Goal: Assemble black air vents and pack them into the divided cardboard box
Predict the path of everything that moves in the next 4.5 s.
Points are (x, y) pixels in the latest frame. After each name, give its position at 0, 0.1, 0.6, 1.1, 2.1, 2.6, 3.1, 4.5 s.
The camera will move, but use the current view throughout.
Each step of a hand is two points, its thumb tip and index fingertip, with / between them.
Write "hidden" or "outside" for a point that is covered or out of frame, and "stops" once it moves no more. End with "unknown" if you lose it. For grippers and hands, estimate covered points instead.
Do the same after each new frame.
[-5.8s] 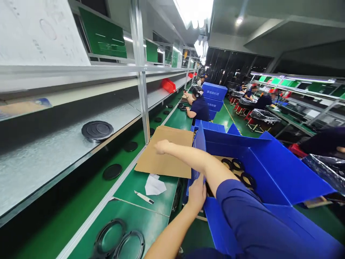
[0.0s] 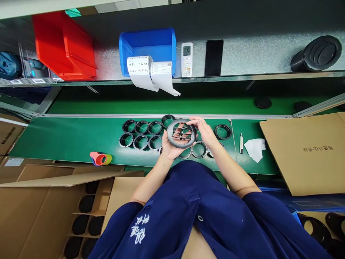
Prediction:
black louvered vent cover: (182, 133) (183, 133) (187, 131) (186, 132) (221, 128) (223, 123) stops
black louvered vent cover: (263, 103) (263, 103) (263, 103) (263, 103) (263, 103) (263, 103) (256, 95) (181, 133)
left hand: (166, 127)/(183, 124) (167, 127)/(184, 124) (170, 124)/(189, 123) (170, 126)/(188, 124) (182, 140)/(185, 139) (182, 138)/(183, 136) (182, 136)/(176, 135) (164, 126)/(183, 124)
right hand: (199, 122)/(186, 125) (201, 122)/(188, 125) (207, 120)/(192, 124) (206, 122)/(191, 124) (216, 133)/(227, 121) (217, 120)/(222, 115) (255, 93)/(253, 94) (199, 121)/(185, 123)

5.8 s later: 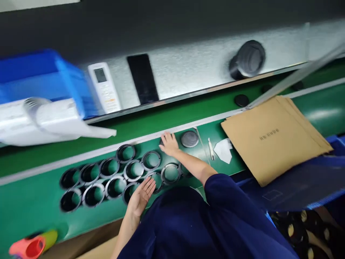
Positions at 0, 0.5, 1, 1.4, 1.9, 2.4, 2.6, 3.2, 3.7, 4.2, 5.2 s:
black louvered vent cover: (190, 139) (190, 139) (190, 139) (190, 139) (190, 139) (190, 139) (190, 139) (190, 139) (190, 139) (187, 143) (147, 179)
black louvered vent cover: (167, 140) (170, 145) (170, 145) (170, 145) (170, 145) (170, 145) (170, 145) (170, 145) (170, 145) (170, 145) outside
black louvered vent cover: (241, 100) (221, 111) (187, 130) (133, 159) (135, 194) (135, 205) (132, 205) (188, 170) (189, 172) (188, 174) hidden
black vent housing ring: (190, 141) (190, 141) (190, 141) (190, 141) (190, 141) (190, 141) (190, 141) (190, 141) (190, 141) (187, 145) (146, 184)
black vent housing ring: (167, 143) (167, 143) (167, 143) (167, 143) (167, 143) (167, 143) (167, 143) (167, 143) (167, 143) (167, 143) outside

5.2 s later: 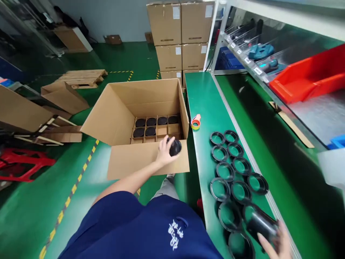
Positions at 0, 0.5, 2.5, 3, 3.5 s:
black louvered vent cover: (272, 232) (169, 124) hidden (173, 129) (173, 129)
black louvered vent cover: (174, 147) (159, 126) hidden (162, 130) (162, 130)
black louvered vent cover: hidden hidden (238, 209) (211, 185) (180, 156)
black vent housing ring: (258, 222) (169, 126) hidden hidden hidden
black vent housing ring: (175, 149) (159, 128) hidden hidden hidden
black vent housing ring: hidden hidden (238, 226) (220, 199) (201, 171)
left hand: (178, 156)/(175, 139) (161, 131)/(161, 122) unknown
right hand: (245, 223)/(261, 205) (166, 129)/(172, 119) (236, 221)/(241, 227) unknown

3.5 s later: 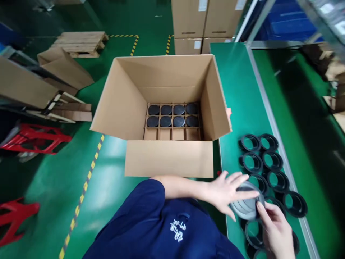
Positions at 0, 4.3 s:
right hand: (251, 197)/(254, 196) (84, 33)/(88, 31)

